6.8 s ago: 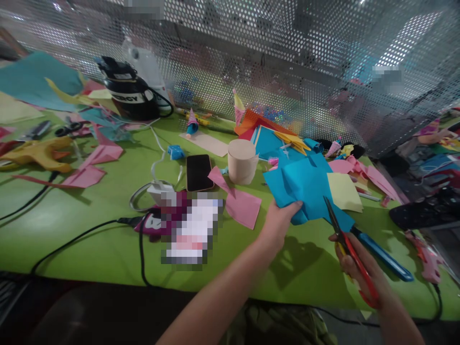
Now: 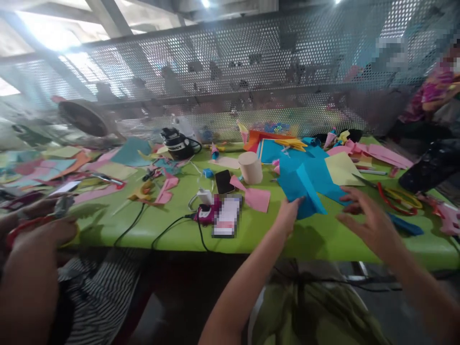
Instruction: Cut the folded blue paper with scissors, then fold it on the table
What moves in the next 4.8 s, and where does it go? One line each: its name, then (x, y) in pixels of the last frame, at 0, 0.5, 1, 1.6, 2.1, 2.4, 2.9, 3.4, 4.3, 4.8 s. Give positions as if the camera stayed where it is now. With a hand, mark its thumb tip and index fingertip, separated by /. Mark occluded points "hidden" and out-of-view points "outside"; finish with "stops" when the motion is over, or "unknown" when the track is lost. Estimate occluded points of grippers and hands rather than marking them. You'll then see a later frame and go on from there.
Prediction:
folded blue paper: (301, 190) (302, 204) (320, 207) (319, 212) (318, 216) (318, 219) (317, 216) (316, 217) (312, 205) (311, 205)
left hand: (305, 196)/(300, 194) (307, 211)/(299, 202) (290, 221)/(303, 201) (297, 231)/(304, 221) (298, 232)/(302, 220) (302, 236)/(301, 220) (302, 234)/(304, 219) (293, 228)/(298, 220) (289, 214)/(285, 219) (287, 215)/(284, 220)
right hand: (338, 213)/(340, 187) (324, 221)/(324, 194) (335, 209)/(328, 200) (344, 221)/(332, 212) (345, 233)/(334, 221) (342, 243)/(331, 223) (339, 251)/(325, 224) (339, 241)/(324, 225) (337, 217)/(335, 211) (336, 220)/(330, 211)

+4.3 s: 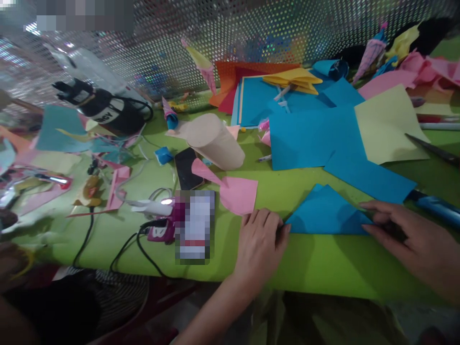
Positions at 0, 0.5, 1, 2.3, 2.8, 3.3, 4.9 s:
folded blue paper: (325, 213) (324, 211) (325, 211) (339, 213) (332, 214) (324, 216) (335, 212)
left hand: (285, 224)/(279, 231) (283, 223)/(278, 233) (289, 227)/(307, 217) (323, 241)/(331, 219) (316, 243)/(328, 214) (300, 260)/(309, 224) (299, 228)/(301, 191)
right hand: (366, 227)/(362, 209) (364, 229)/(353, 209) (364, 226)/(345, 207) (339, 267)/(322, 235) (382, 273)/(372, 238) (372, 252)/(357, 230) (353, 214)/(355, 210)

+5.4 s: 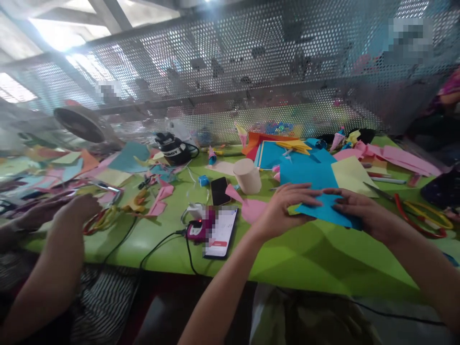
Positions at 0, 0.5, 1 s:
folded blue paper: (327, 208) (324, 191) (321, 187)
left hand: (318, 217)/(321, 201) (308, 178)/(305, 179) (300, 183)/(296, 188)
right hand: (335, 202)/(324, 192) (343, 187)/(342, 187) (353, 186)/(355, 176)

